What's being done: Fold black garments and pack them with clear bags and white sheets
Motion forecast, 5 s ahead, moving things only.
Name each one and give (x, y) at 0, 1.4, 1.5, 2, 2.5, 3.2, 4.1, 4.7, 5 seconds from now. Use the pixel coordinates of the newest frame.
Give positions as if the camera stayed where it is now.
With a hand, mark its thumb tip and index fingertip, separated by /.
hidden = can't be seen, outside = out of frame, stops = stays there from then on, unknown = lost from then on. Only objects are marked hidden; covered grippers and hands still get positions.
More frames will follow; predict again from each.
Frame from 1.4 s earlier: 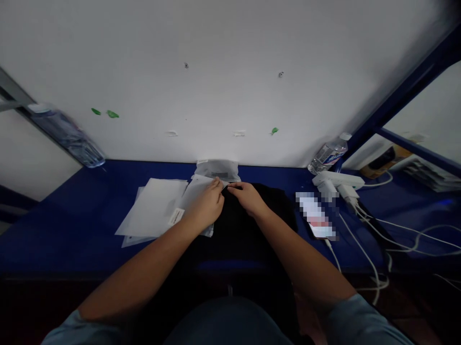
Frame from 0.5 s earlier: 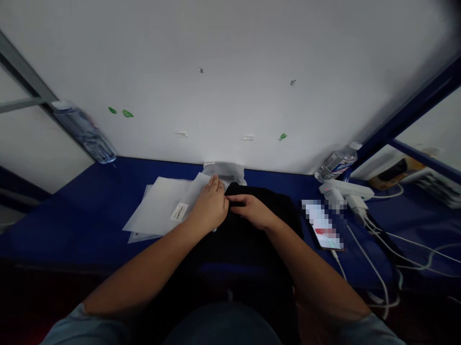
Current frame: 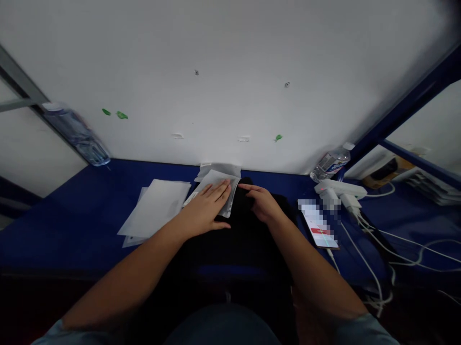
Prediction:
frosted clear plastic bag with label: (215, 190) (211, 198) (210, 198) (212, 198) (209, 199) (216, 192) stops
left hand: (230, 219)/(235, 187) (231, 191)/(234, 186) (229, 191)/(231, 188) (235, 192)/(231, 178) (239, 190)/(235, 181) (220, 208)/(235, 196) (220, 209)/(234, 197) (220, 211)/(233, 200) (220, 213)/(233, 202)
right hand: (245, 196)/(237, 185) (235, 199)/(236, 186) (234, 199)/(236, 186) (235, 202)/(233, 190) (227, 204)/(226, 189) (234, 211)/(237, 189) (237, 195)/(238, 196) (239, 194)/(239, 189) (237, 197)/(243, 194)

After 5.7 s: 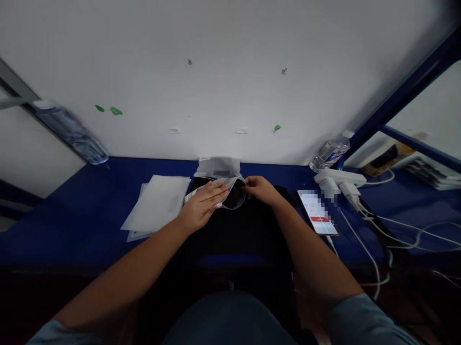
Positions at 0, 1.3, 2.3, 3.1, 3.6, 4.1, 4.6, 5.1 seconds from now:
left hand: (218, 205)/(231, 192) (225, 207)/(237, 196) (219, 204)/(225, 204) (223, 205)/(227, 196) (215, 201)/(223, 199) (217, 203)/(222, 201) (213, 199)/(220, 200) (208, 191)/(211, 193)
right hand: (241, 189)/(243, 190) (228, 199)/(230, 175) (220, 205)/(222, 201) (227, 196)/(224, 200) (220, 204)/(220, 197) (227, 197)/(221, 201) (218, 197)/(213, 196) (217, 195)/(217, 192)

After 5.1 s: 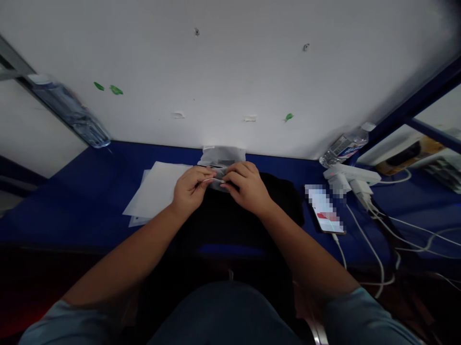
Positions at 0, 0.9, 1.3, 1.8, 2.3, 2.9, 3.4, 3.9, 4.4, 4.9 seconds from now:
left hand: (212, 181)/(215, 183) (220, 188)/(222, 187) (223, 191)/(226, 190) (221, 188)/(222, 189) (217, 189)/(220, 192) (213, 184)/(217, 186) (211, 184)/(213, 188) (225, 191)/(228, 190) (227, 195)/(231, 195) (226, 194)/(228, 195)
right hand: (221, 185)/(221, 183) (227, 193)/(225, 178) (233, 187)/(236, 180) (228, 195)/(226, 190) (220, 192)/(225, 192) (224, 186)/(228, 188) (227, 188)/(231, 187) (234, 195)/(227, 178) (248, 185)/(239, 181) (229, 200)/(228, 194)

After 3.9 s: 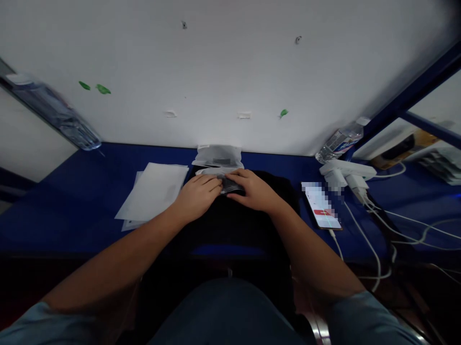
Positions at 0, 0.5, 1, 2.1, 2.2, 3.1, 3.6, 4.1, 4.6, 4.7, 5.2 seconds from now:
frosted clear plastic bag with label: (220, 179) (219, 180) (218, 180) (217, 179) (217, 179) (220, 181) (222, 181) (249, 147) (250, 151) (247, 151) (231, 150)
small folded black garment: (227, 183) (227, 182) hidden (225, 181) (225, 182) (226, 183) (229, 182) (255, 149) (251, 153) (248, 153) (233, 152)
left hand: (221, 190)/(223, 189) (223, 194)/(226, 195) (222, 194)/(224, 194) (220, 190)/(225, 185) (221, 191)/(227, 186) (219, 192)/(223, 172) (209, 187)/(223, 174) (243, 150)/(249, 141) (227, 162)/(233, 148) (212, 162)/(212, 151) (205, 164)/(209, 158)
right hand: (229, 195)/(222, 178) (244, 184)/(235, 180) (224, 200)/(224, 193) (227, 189)/(228, 191) (227, 190)/(227, 191) (241, 184)/(240, 172) (254, 171)/(246, 159) (279, 157)/(277, 139) (259, 170)/(262, 155) (259, 170)/(264, 154) (243, 165)/(247, 150)

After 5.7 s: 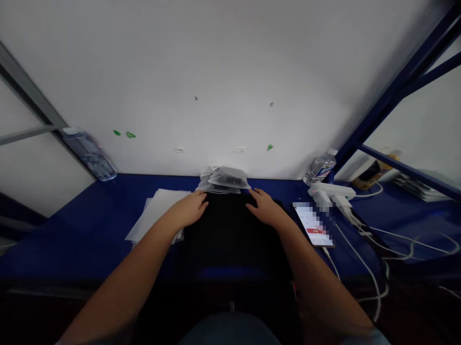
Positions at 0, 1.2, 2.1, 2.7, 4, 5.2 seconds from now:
black garment with small white logo: (232, 232) (235, 231) (234, 237) (235, 235) (241, 224) (238, 227)
left hand: (207, 202)/(210, 197) (216, 250)/(224, 254) (191, 244)/(197, 243) (187, 244)/(193, 239) (223, 221)/(227, 211) (213, 219)/(226, 212)
right hand: (247, 205)/(247, 189) (243, 260)/(234, 238) (274, 243)/(264, 237) (282, 252)/(267, 240) (280, 226)/(274, 209) (266, 221)/(256, 210)

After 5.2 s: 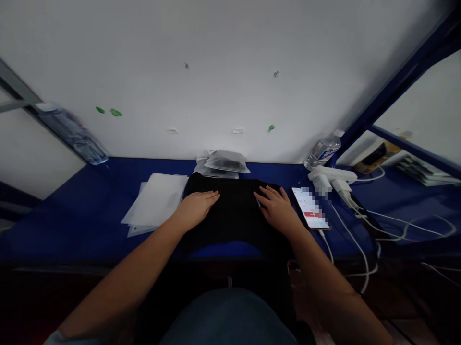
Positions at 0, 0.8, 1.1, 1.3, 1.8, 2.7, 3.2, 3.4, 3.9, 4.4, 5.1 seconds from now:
black garment with small white logo: (235, 211) (236, 211) (237, 211) (237, 211) (237, 212) (225, 216) (225, 214) (229, 213) (231, 213) (235, 211) (208, 215)
left hand: (209, 203)/(222, 196) (218, 208)/(217, 191) (215, 203)/(218, 192) (215, 206)/(221, 200) (219, 213)/(225, 203) (216, 208)/(222, 202) (216, 207)/(223, 199) (216, 207)/(223, 202) (213, 204)/(220, 200) (207, 206)/(214, 207) (207, 208)/(210, 207)
right hand: (263, 205)/(253, 194) (260, 211)/(259, 195) (281, 209)/(287, 196) (284, 215)/(288, 203) (269, 211)/(273, 198) (241, 218)/(237, 212) (238, 209)/(234, 199) (252, 196)/(251, 192) (248, 204)/(254, 198) (273, 199)/(277, 187) (208, 212)/(208, 201)

